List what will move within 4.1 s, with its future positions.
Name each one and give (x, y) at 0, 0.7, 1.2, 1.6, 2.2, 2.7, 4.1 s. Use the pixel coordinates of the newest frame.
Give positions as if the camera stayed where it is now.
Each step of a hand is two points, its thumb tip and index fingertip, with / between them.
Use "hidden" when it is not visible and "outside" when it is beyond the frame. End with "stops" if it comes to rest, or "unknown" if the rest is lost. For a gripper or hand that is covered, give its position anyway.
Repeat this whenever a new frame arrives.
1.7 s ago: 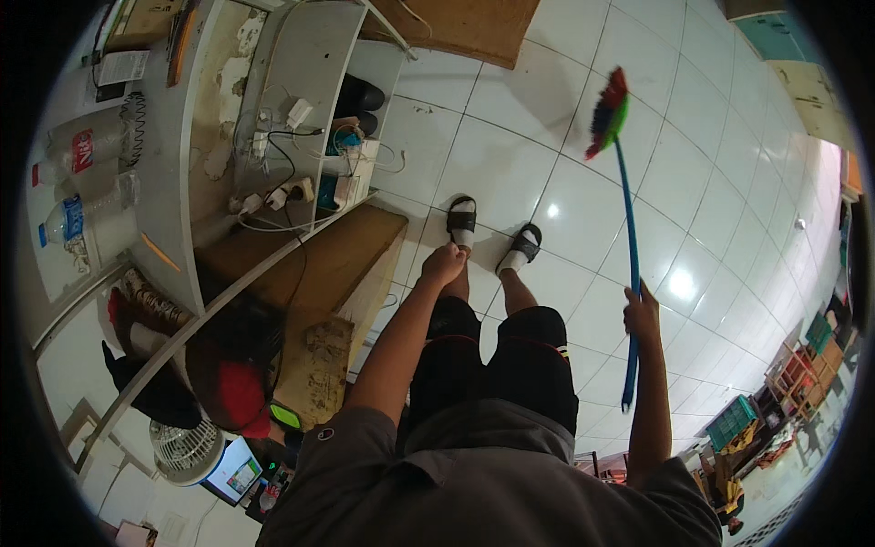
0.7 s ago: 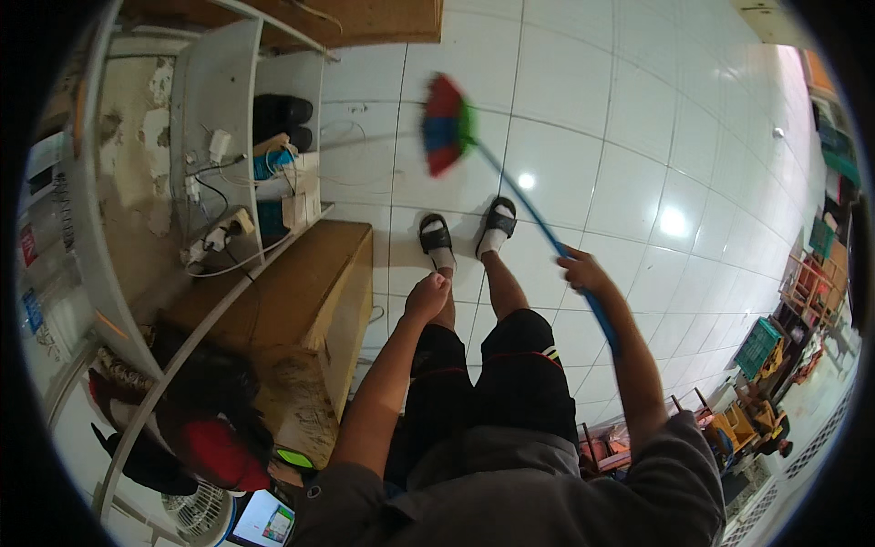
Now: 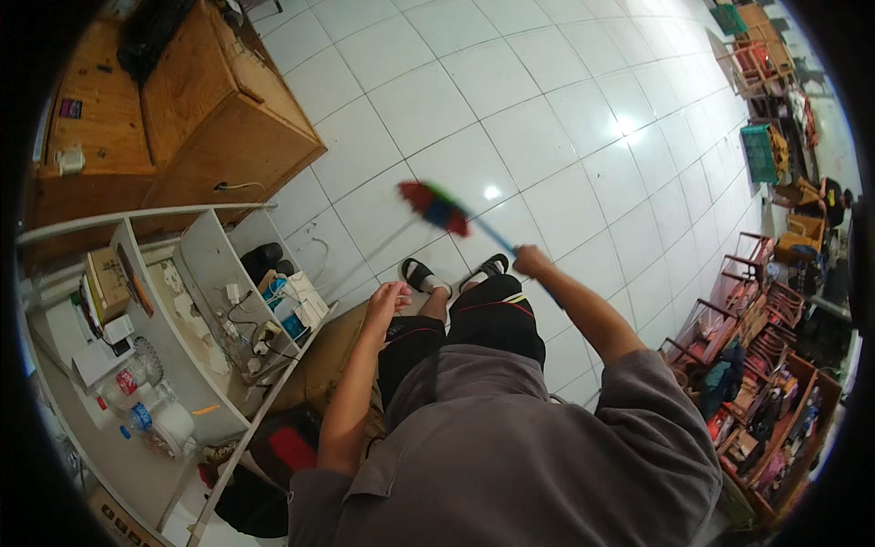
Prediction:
broom with blue handle and red bristles: (487, 231) (611, 252) (646, 191) (642, 249) (677, 162) (674, 164) (604, 359)
left hand: (393, 286)/(400, 290) (612, 338)/(609, 334) (658, 209)/(651, 204) (661, 223)/(652, 223) (694, 129)/(686, 115) (696, 128)/(689, 117) (624, 339)/(619, 340)
right hand: (511, 266)/(511, 260) (584, 272)/(582, 278) (611, 175)/(606, 177) (608, 228)/(605, 228) (645, 138)/(637, 136) (651, 132)/(644, 127) (593, 331)/(587, 331)

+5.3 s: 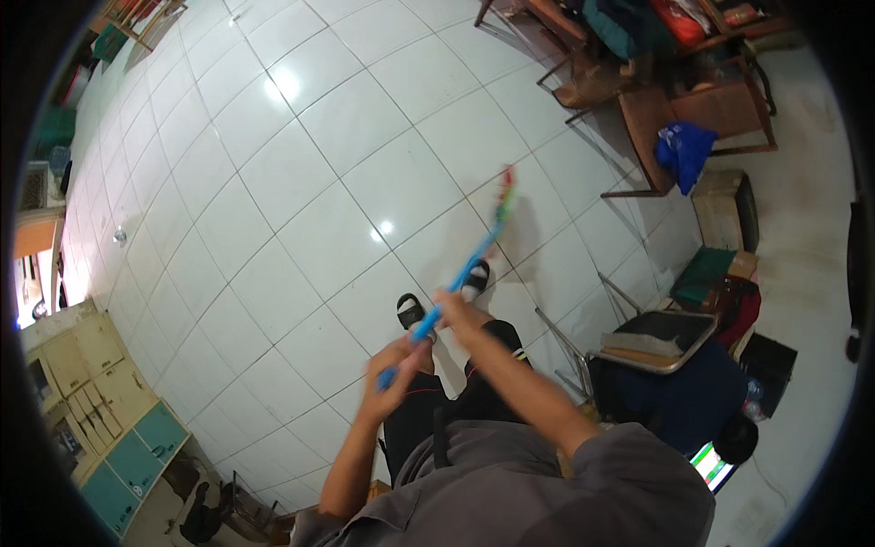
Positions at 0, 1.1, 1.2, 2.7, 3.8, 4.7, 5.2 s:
broom with blue handle and red bristles: (468, 268) (422, 117) (409, 116) (502, 38) (500, 16) (556, 65) (560, 74)
left hand: (412, 360)/(420, 355) (458, 153)/(457, 158) (448, 162)/(447, 166) (485, 58)/(482, 59) (487, 31)/(490, 36) (532, 61)/(531, 61) (524, 71)/(518, 74)
right hand: (433, 295)/(437, 301) (405, 158)/(414, 167) (390, 164)/(399, 176) (483, 73)/(491, 80) (481, 58)/(486, 63) (541, 96)/(544, 101) (530, 99)/(532, 108)

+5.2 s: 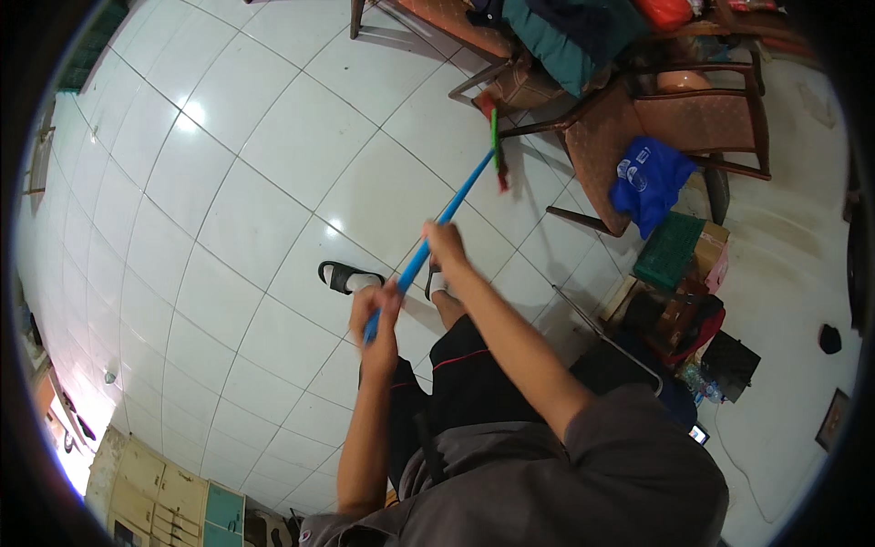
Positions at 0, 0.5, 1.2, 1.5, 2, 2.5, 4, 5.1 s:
broom with blue handle and red bristles: (455, 204) (476, 219) (566, 236) (568, 180) (567, 279) (430, 341) (320, 425) (181, 360)
left hand: (390, 304)/(384, 311) (418, 349)/(397, 353) (558, 309)/(554, 302) (575, 249)/(566, 251) (602, 414)/(587, 419) (518, 465)/(505, 476) (359, 504)/(365, 508) (215, 465)/(232, 477)
right hand: (422, 231)/(427, 246) (434, 248)/(439, 259) (546, 248)/(547, 256) (556, 195)/(560, 202) (552, 327)/(555, 329) (416, 374)/(421, 377) (328, 428)/(339, 429) (214, 396)/(226, 400)

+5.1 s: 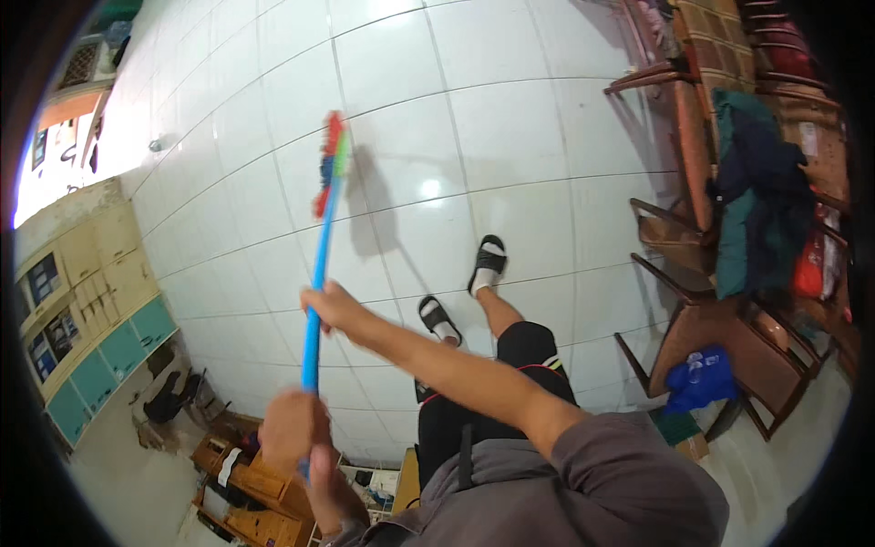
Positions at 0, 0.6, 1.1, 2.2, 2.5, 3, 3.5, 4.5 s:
broom with blue handle and red bristles: (323, 250) (480, 125) (518, 8) (497, 62) (534, 27) outside outside outside
left hand: (342, 413)/(339, 426) (366, 224)/(404, 254) (423, 58)/(436, 99) (361, 181)/(371, 207) (474, 77)/(478, 105) (474, 15)/(472, 29) outside (495, 3)/outside
right hand: (304, 294)/(313, 306) (442, 161)/(447, 175) (500, 62)/(501, 74) (423, 129)/(445, 145) (506, 74)/(517, 89) (516, 2)/(519, 9) outside (515, 6)/(520, 11)

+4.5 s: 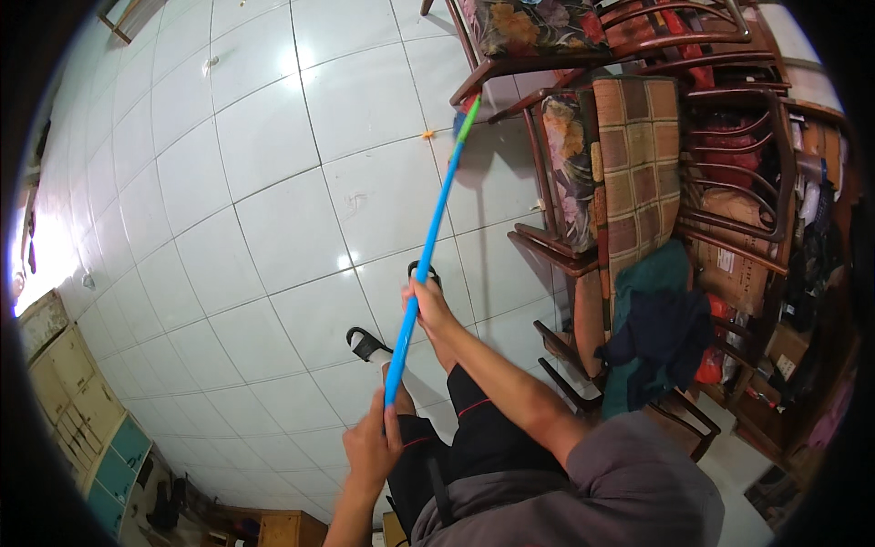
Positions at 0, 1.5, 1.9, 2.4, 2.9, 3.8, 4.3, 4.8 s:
broom with blue handle and red bristles: (435, 226) (480, 277) (397, 310) (365, 333) (386, 384) (324, 438) (265, 467) (341, 243)
left hand: (391, 406)/(382, 387) (421, 411)/(428, 404) (332, 488)/(333, 479) (315, 481)/(318, 473) (332, 471)/(356, 479) (292, 496)/(316, 505) outside (241, 348)/(263, 371)
right hand: (409, 284)/(414, 293) (456, 301)/(463, 316) (358, 380)/(367, 388) (345, 377)/(354, 388) (396, 368)/(403, 378) (339, 400)/(347, 409) (295, 449)/(299, 458) (346, 259)/(352, 270)

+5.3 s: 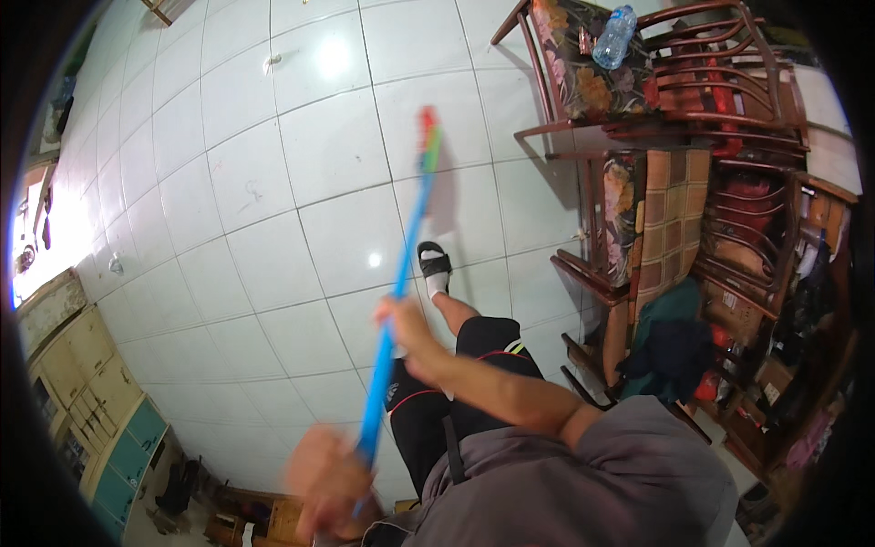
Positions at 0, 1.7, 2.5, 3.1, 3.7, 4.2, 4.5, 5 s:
broom with blue handle and red bristles: (407, 253) (264, 275) (468, 269) (378, 315) (338, 482) (415, 499) (372, 460) (267, 477)
left hand: (333, 488)/(354, 485) (190, 333)/(215, 356) (341, 379)/(383, 395) (479, 462)/(454, 430) outside/(427, 531) (375, 538)/(399, 533) (336, 494)/(350, 493) (311, 533)/(321, 538)
right hand: (380, 304)/(383, 319) (294, 271)/(301, 279) (435, 275)/(440, 285) (372, 286)/(372, 293) (355, 428)/(368, 421) (430, 455)/(431, 449) (390, 420)/(389, 414) (280, 448)/(281, 439)

